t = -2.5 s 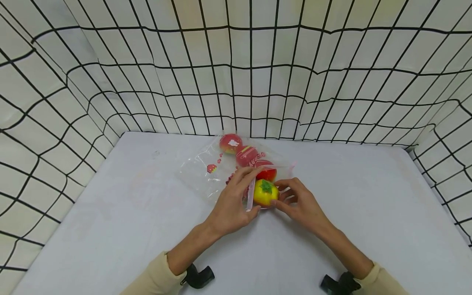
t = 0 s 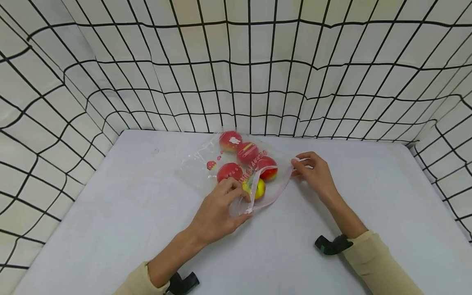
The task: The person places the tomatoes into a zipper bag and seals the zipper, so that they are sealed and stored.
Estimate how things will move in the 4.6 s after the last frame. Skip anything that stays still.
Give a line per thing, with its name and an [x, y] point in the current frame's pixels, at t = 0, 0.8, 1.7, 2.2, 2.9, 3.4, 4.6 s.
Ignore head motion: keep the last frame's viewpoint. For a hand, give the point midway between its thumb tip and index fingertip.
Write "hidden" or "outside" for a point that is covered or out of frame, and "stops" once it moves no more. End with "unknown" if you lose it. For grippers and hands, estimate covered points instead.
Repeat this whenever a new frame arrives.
clear zipper bag with red tomatoes: [239, 170] [245, 168] [253, 163] stops
left hand: [242, 208] [244, 206] [248, 199] stops
right hand: [284, 160] [292, 162] [300, 162] [293, 162] [268, 186] [260, 195] [252, 200]

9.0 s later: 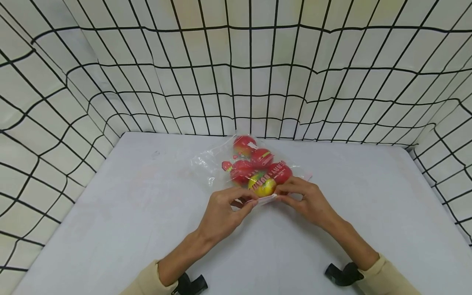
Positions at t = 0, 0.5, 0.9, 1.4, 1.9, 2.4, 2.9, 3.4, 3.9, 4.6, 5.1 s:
right hand: [267, 197] [269, 196] [269, 196] [271, 194] [273, 192] [276, 191] [277, 191] [279, 188] [281, 187] [286, 184] [288, 181]

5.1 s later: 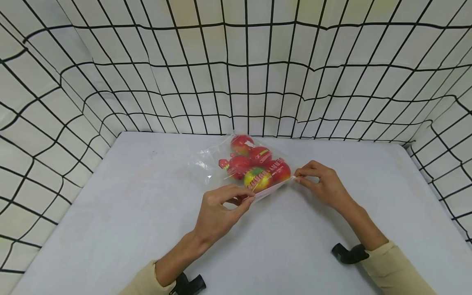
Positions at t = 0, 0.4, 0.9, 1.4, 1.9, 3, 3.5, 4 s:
right hand: [286, 179] [287, 177] [291, 174] [292, 173] [295, 170] [299, 167] [294, 169] [283, 183]

